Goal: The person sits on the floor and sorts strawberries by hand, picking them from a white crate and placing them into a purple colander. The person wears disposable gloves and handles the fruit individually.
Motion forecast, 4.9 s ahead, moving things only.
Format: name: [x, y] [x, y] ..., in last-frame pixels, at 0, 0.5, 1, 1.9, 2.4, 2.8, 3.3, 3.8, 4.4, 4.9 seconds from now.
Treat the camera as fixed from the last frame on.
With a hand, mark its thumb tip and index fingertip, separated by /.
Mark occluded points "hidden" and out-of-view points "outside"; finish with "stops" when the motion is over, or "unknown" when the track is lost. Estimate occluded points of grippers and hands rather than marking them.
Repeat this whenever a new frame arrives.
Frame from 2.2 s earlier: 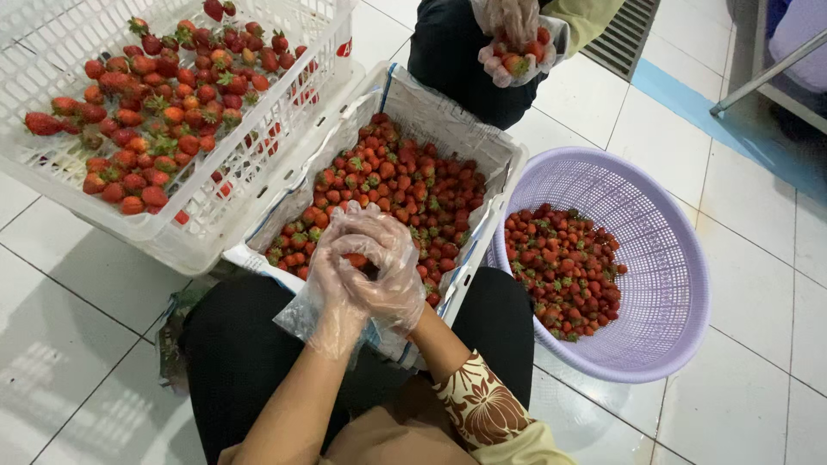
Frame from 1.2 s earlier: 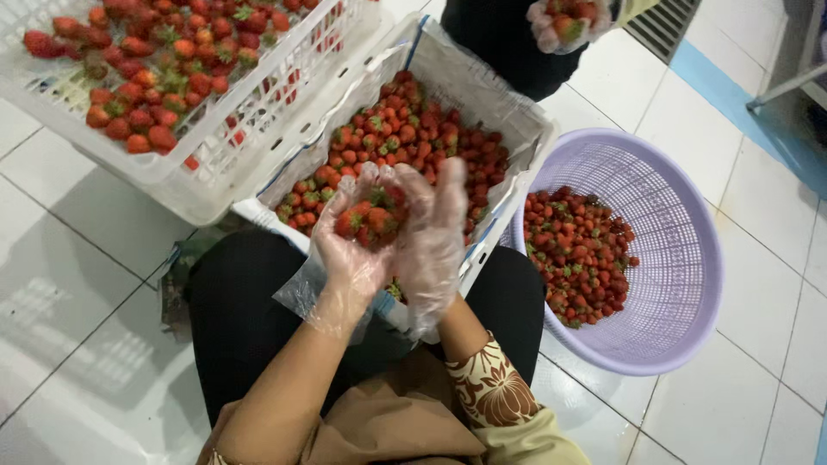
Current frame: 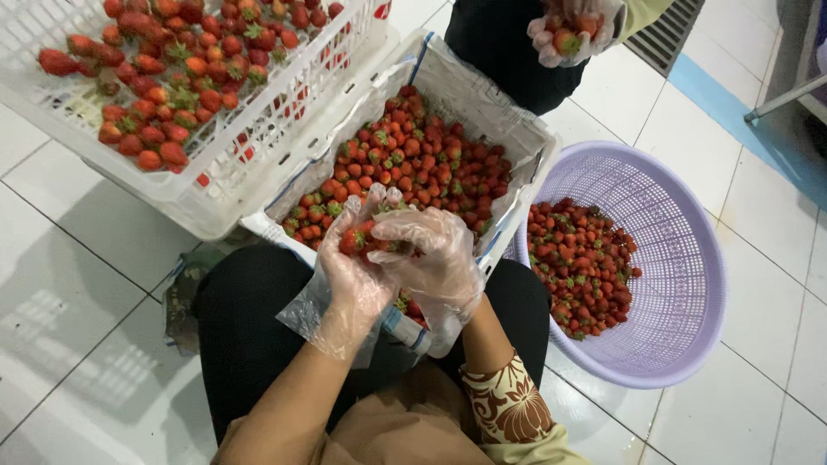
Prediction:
handful of strawberries: [385, 235] [386, 233] [370, 237] [392, 240] [402, 238] [395, 235] [397, 235] [396, 237] [403, 241] [403, 242]
large red strawberry: [358, 240] [204, 7] [66, 103] stops
small red strawberry: hidden hidden hidden hidden [441, 209] [474, 195] hidden hidden hidden hidden
small red strawberry: hidden hidden hidden hidden hidden hidden [422, 236] [481, 211] [490, 226] [483, 245]
left hand: [344, 210]/[374, 193] [354, 208]/[376, 188] [347, 216]/[381, 210] [359, 205]/[383, 187] [367, 206]/[386, 191] [360, 206]/[403, 185] [363, 204]/[402, 185] [364, 206]/[398, 185] [372, 209]/[401, 193] [373, 209]/[410, 189]
right hand: [371, 258]/[381, 227] [259, 49]/outside [358, 260]/[347, 230] [415, 219]/[416, 206] [447, 199]/[437, 191] [491, 194]/[478, 182] [415, 249]/[420, 234] [496, 194]/[463, 214] [514, 196]/[476, 213] [513, 202]/[480, 249]

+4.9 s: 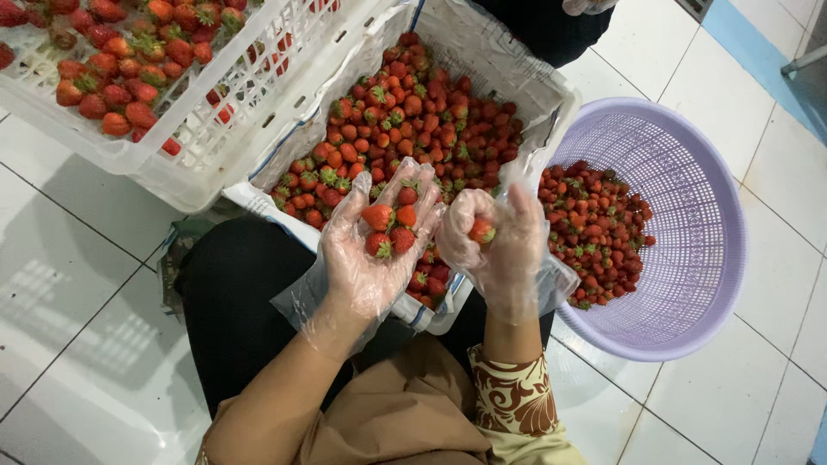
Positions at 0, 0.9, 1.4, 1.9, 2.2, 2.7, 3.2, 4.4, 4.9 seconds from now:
handful of strawberries: [392, 223] [393, 224] [398, 233] [396, 232] [395, 234] [395, 231] [393, 232] [370, 227] [367, 229]
small red strawberry: [482, 231] [518, 254] hidden hidden hidden hidden hidden hidden hidden
small red strawberry: [408, 194] [409, 194] [434, 192] [457, 191] [480, 191] [452, 206] [446, 199] hidden hidden
small red strawberry: hidden hidden hidden hidden [406, 246] [410, 243] [411, 244] hidden [480, 178]
left hand: [356, 187]/[401, 162] [359, 188]/[402, 164] [371, 190]/[391, 170] [373, 190]/[407, 172] [369, 188]/[418, 171] [362, 187]/[397, 166] [363, 191]/[386, 168] [340, 186]/[384, 161] [339, 186]/[392, 158]
right hand: [519, 182]/[477, 236] [545, 255]/[507, 250] [417, 206]/[416, 195] [463, 178]/[456, 206] [507, 164]/[466, 205] [419, 212]/[429, 204] [413, 210]/[427, 197] [385, 224]/[401, 197] [511, 173]/[465, 181]

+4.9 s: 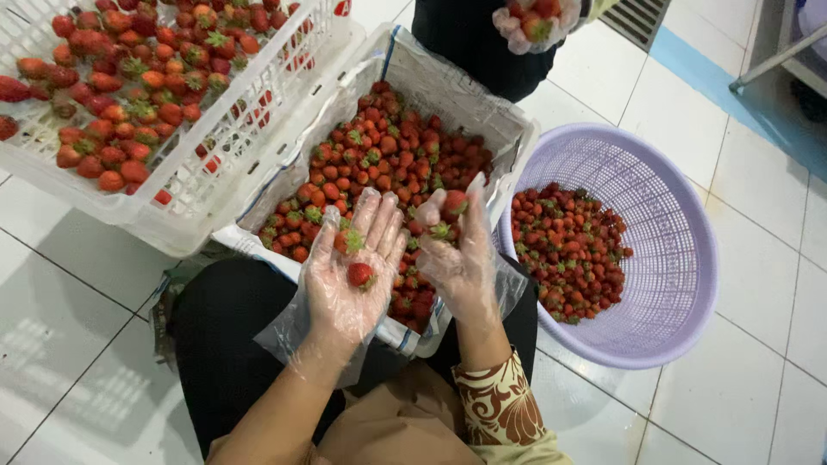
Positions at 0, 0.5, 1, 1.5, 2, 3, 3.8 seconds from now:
small red strawberry: [454, 203] [476, 212] [494, 215] [472, 199] hidden hidden hidden
right hand: [481, 196]/[440, 206] [512, 202]/[464, 219] [504, 205]/[481, 215] [491, 200]/[471, 193] [495, 187]/[480, 185] [433, 205]/[420, 214] [362, 261]/[382, 220]

